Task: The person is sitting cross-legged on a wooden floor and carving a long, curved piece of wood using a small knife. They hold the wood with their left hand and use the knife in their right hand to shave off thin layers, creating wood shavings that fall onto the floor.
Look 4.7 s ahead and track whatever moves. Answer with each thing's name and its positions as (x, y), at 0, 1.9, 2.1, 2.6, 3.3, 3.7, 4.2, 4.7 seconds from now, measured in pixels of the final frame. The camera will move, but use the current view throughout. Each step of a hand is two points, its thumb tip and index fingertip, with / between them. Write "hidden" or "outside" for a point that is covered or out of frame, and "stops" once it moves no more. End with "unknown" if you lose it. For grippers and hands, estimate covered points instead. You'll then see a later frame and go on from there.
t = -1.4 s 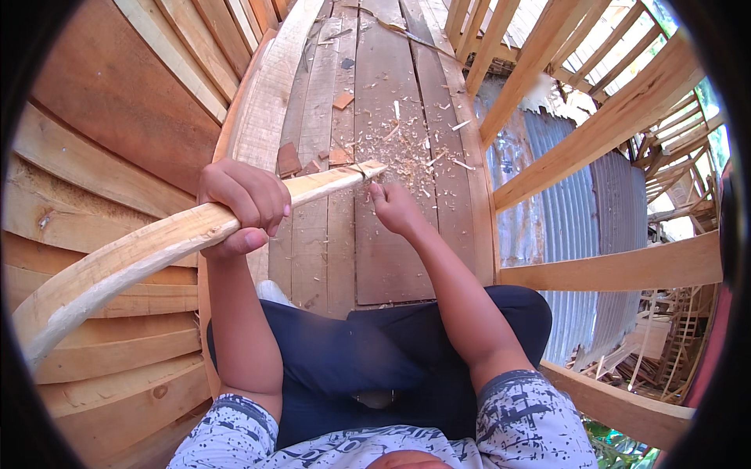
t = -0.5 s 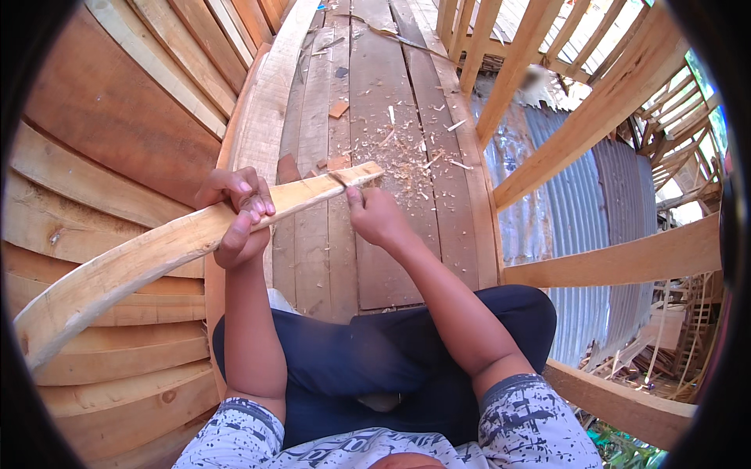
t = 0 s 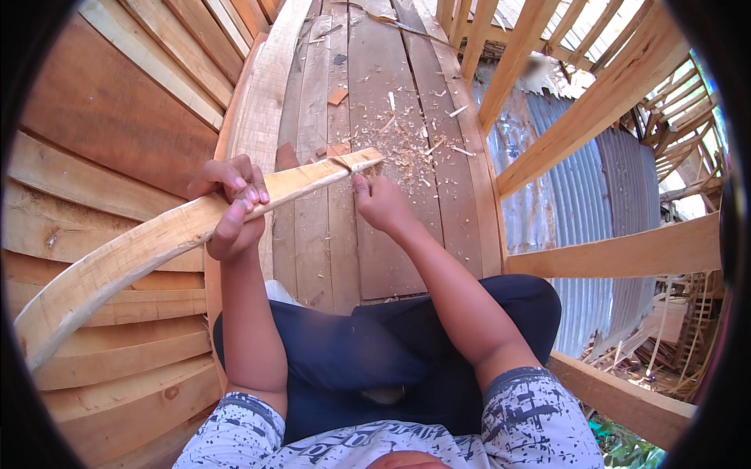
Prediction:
left hand: (239, 206)/(237, 186) (238, 206)/(234, 192) (235, 205)/(231, 193) (232, 205)/(229, 192) (236, 204)/(234, 192) (233, 195)/(223, 194) (238, 208)/(219, 205) (241, 205)/(222, 202)

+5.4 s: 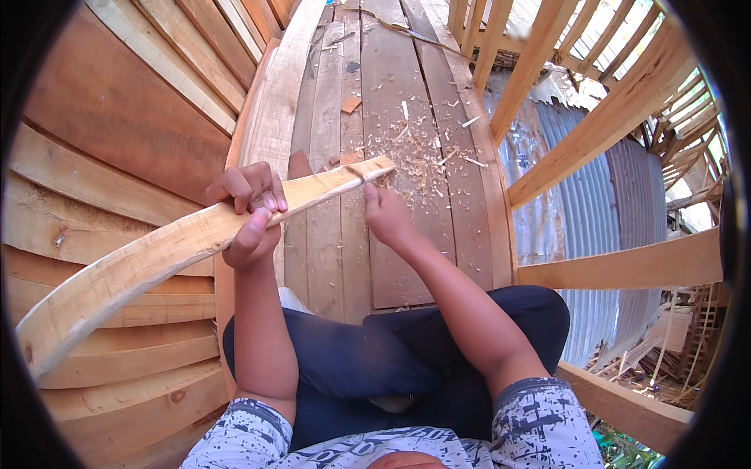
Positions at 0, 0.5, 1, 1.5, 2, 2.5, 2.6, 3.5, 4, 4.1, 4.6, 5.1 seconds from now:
long curved piece of wood: (209, 230) (204, 237) (210, 236) (210, 226) (209, 229) (176, 201) (174, 188) (178, 193) (190, 197) (189, 201) (182, 204) (173, 209)
small knife: (357, 174) (343, 181) (355, 175) (368, 169) (369, 173) (358, 179) (355, 162) (345, 159) (354, 176) (362, 183) (310, 163) (315, 157)
left hand: (256, 217)/(236, 213) (254, 216)/(234, 211) (265, 218)/(243, 214) (260, 213)/(238, 210) (260, 208)/(241, 205) (223, 183)/(226, 119) (218, 167)/(224, 116) (245, 162)/(244, 138) (235, 164)/(235, 144) (231, 167)/(228, 152) (217, 173)/(210, 174) (210, 174)/(204, 173)
right hand: (355, 192)/(365, 211) (366, 189)/(375, 209) (362, 186)/(374, 211) (369, 189)/(378, 214) (377, 186)/(384, 211) (372, 189)/(379, 218) (363, 185)/(373, 210) (358, 182)/(370, 213) (357, 183)/(363, 211) (358, 186)/(364, 213) (343, 186)/(352, 213) (349, 182)/(355, 209)

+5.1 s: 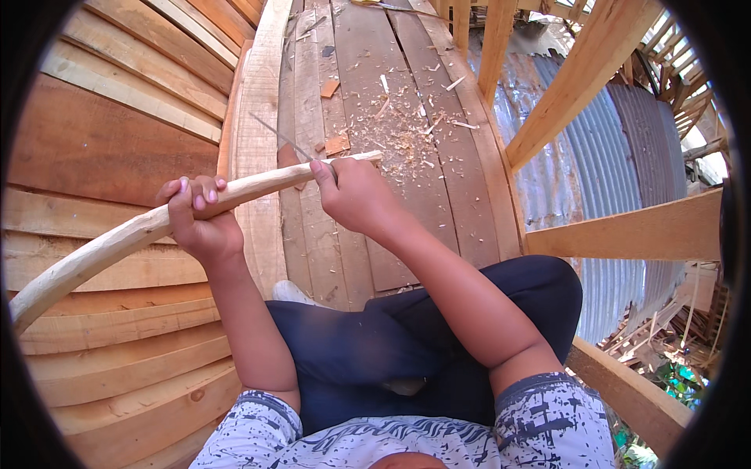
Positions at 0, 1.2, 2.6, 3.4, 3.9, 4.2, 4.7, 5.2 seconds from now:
long curved piece of wood: (155, 224) (164, 222) (167, 223) (171, 243) (172, 234) (173, 208) (173, 209) (174, 227)
small knife: (293, 145) (360, 158) (365, 160) (384, 168) (356, 158) (362, 145) (337, 154) (334, 164)
left hand: (183, 186)/(176, 186) (192, 188)/(183, 189) (196, 190)/(187, 190) (217, 231)/(208, 225) (208, 204)/(200, 197) (191, 183)/(181, 151) (193, 194)/(180, 139) (199, 204)/(185, 175)
right hand: (330, 165)/(344, 191) (355, 160)/(368, 186) (362, 157)/(378, 183) (380, 166)/(394, 189) (359, 162)/(375, 189) (369, 160)/(378, 184) (346, 155)/(363, 182) (340, 164)/(350, 187)

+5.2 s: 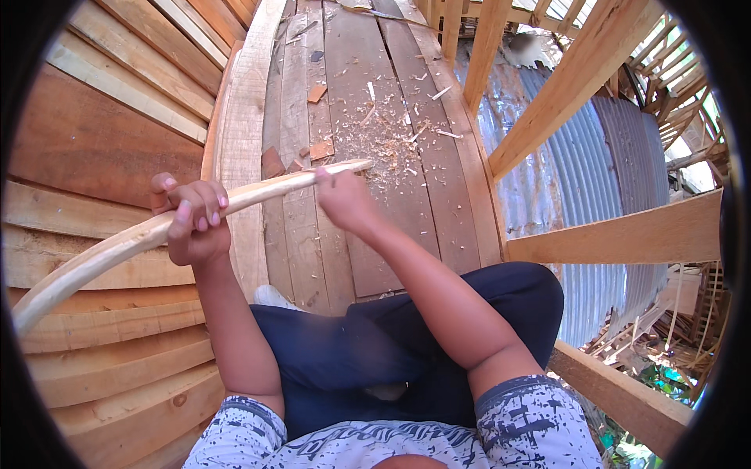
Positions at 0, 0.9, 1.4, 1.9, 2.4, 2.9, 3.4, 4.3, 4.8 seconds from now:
small knife: (315, 171) (305, 176) (304, 123) (331, 165) (326, 112) (326, 153) (339, 118) (347, 156) (332, 169)
left hand: (183, 208)/(170, 177) (197, 214)/(188, 205) (199, 215)/(191, 206) (208, 203)/(202, 197) (214, 203)/(210, 196) (215, 200)/(212, 193) (216, 205)/(213, 199) (212, 205)/(209, 197) (206, 212)/(203, 201)
right hand: (321, 171)/(330, 194) (312, 182)/(335, 209) (327, 152)/(348, 186) (335, 164)/(356, 187) (339, 151)/(352, 182) (340, 171)/(358, 197) (344, 162)/(356, 189) (352, 176)/(362, 200) (347, 174)/(363, 197)

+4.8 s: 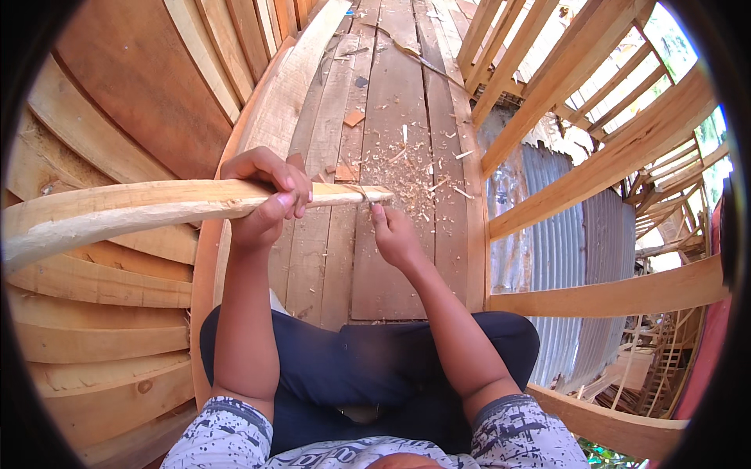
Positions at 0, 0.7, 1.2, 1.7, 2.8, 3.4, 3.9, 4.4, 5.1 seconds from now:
long curved piece of wood: (217, 199) (225, 198) (221, 199) (217, 200) (238, 204) (243, 207) (242, 207) (237, 211) (277, 187)
small knife: (363, 193) (352, 192) (347, 191) (334, 187) (370, 191) (328, 183) (322, 180) (347, 196) (375, 172)
left hand: (284, 195)/(281, 182) (275, 197)/(272, 184) (274, 204)/(267, 186) (274, 204)/(269, 186) (288, 213)/(284, 194) (284, 212)/(282, 194) (282, 214)/(282, 197) (285, 214)/(284, 199) (350, 194)/(332, 119)
right hand: (377, 202)/(381, 227) (363, 203)/(366, 229) (358, 202)/(363, 228) (349, 198)/(355, 228) (373, 205)/(374, 234) (355, 203)/(360, 234) (347, 206)/(353, 234) (365, 205)/(371, 233) (381, 193)/(377, 227)

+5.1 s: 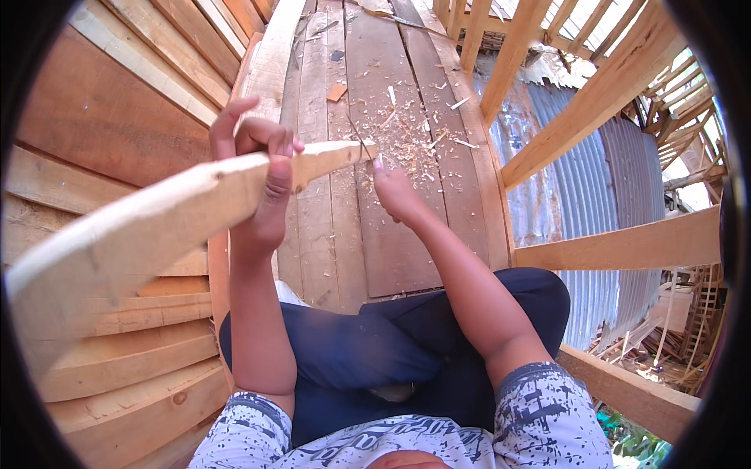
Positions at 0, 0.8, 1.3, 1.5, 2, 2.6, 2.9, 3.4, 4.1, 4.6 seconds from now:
long curved piece of wood: (217, 196) (173, 231) (183, 224) (175, 209) (183, 211) (177, 212) (181, 207) (182, 208) (182, 199) (180, 202)
small knife: (363, 144) (334, 172) (377, 175) (339, 174) (383, 173) (343, 154) (346, 151) (370, 173) (333, 152) (372, 171)
left hand: (282, 183)/(265, 109) (201, 240)/(211, 224) (214, 232)/(230, 208) (204, 209)/(231, 155) (214, 211)/(231, 206) (213, 206)/(225, 209) (215, 200)/(223, 204) (210, 197)/(219, 199) (205, 185)/(215, 192) (202, 187)/(213, 191)
right hand: (374, 164)/(379, 200) (354, 173)/(365, 203) (372, 176)/(380, 204) (357, 175)/(371, 206) (381, 173)/(392, 204) (367, 173)/(380, 206) (371, 172)/(382, 203) (382, 176)/(394, 202) (359, 171)/(368, 198) (375, 175)/(377, 200)

